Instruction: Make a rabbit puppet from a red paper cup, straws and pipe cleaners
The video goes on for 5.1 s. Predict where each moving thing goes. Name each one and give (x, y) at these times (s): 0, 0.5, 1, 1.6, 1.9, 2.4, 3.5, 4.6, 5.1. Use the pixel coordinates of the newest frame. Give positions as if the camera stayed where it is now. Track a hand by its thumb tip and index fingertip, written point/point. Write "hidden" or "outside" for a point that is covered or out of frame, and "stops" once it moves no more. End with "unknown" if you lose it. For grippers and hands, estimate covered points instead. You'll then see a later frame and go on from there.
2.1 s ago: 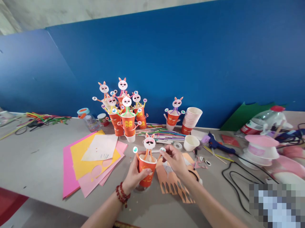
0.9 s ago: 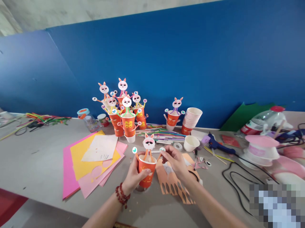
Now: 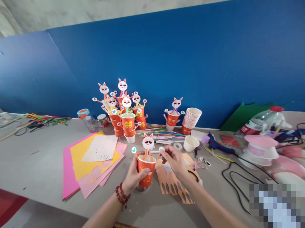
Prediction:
red paper cup rabbit puppet: (146, 170) (146, 170) (146, 170) (146, 170) (145, 170) (146, 170) (147, 168) (139, 160) (147, 156)
left hand: (149, 168)/(146, 155) (150, 169)/(146, 155) (149, 168)/(145, 154) (149, 168)/(145, 154) (149, 168)/(145, 154) (149, 169)/(146, 154) (149, 169)/(145, 149) (135, 157)/(137, 149) (154, 161)/(152, 157)
right hand: (161, 149)/(164, 155) (161, 149)/(164, 155) (161, 149)/(162, 154) (159, 151)/(162, 155) (159, 151)/(162, 154) (160, 151)/(163, 155) (160, 151)/(162, 156) (146, 176)/(145, 173) (148, 168)/(147, 170)

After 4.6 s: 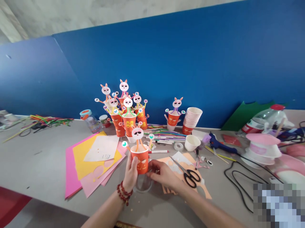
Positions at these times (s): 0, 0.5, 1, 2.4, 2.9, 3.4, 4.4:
red paper cup rabbit puppet: (141, 159) (149, 154) (146, 152) (146, 155) (148, 155) (148, 155) (143, 151)
left hand: (136, 156)/(138, 149) (155, 159)/(153, 156) (150, 155)/(150, 152) (151, 160)/(150, 154) (153, 161)/(151, 154) (152, 161)/(150, 153) (147, 157)/(146, 149)
right hand: (147, 175)/(146, 172) (150, 166)/(148, 169) (148, 167)/(149, 170) (145, 170)/(146, 173) (148, 167)/(146, 171) (147, 168)/(146, 172) (145, 171)/(146, 174)

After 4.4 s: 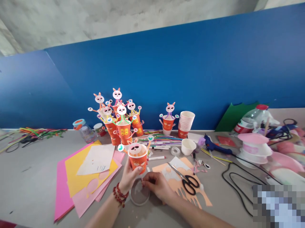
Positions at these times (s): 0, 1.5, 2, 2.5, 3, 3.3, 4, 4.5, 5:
red paper cup rabbit puppet: (139, 160) (140, 164) (145, 166) (146, 166) (144, 165) (142, 164) (144, 164) (134, 158) (145, 165)
left hand: (143, 166)/(141, 157) (144, 175)/(140, 157) (150, 178)/(146, 163) (150, 178)/(148, 165) (147, 175)/(147, 165) (144, 172)/(145, 163) (148, 173)/(147, 162) (137, 165)/(140, 159) (149, 175)/(148, 165)
right hand: (142, 181)/(143, 184) (140, 186)/(139, 186) (145, 177)/(142, 175) (146, 176)/(143, 174) (146, 177)/(143, 174) (144, 178)/(142, 177) (145, 175)/(143, 174) (141, 181)/(143, 185) (145, 176)/(144, 178)

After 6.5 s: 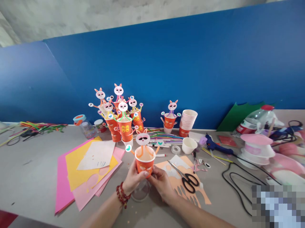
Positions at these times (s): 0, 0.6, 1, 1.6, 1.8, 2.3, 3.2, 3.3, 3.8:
red paper cup rabbit puppet: (145, 161) (141, 157) (143, 157) (142, 156) (140, 152) (137, 154) (113, 168) (114, 167) (118, 166)
left hand: (148, 172)/(148, 160) (142, 160)/(145, 156) (144, 162)/(146, 156) (145, 164)/(142, 152) (143, 159)/(140, 148) (138, 162)/(134, 148) (114, 172)/(108, 166) (115, 172)/(109, 165) (117, 173)/(111, 164)
right hand: (146, 174)/(145, 177) (150, 168)/(148, 177) (146, 174)/(143, 175) (147, 176)/(144, 178) (147, 177)/(145, 178) (148, 177)/(144, 178) (147, 176)/(144, 179) (147, 177)/(144, 179) (161, 158)/(160, 162)

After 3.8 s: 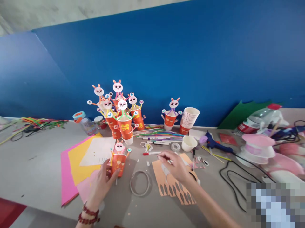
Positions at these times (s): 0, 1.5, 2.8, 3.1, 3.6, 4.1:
red paper cup rabbit puppet: (118, 163) hidden (105, 106) (106, 106) stops
right hand: (161, 157)/(159, 161) (179, 170)/(178, 173) stops

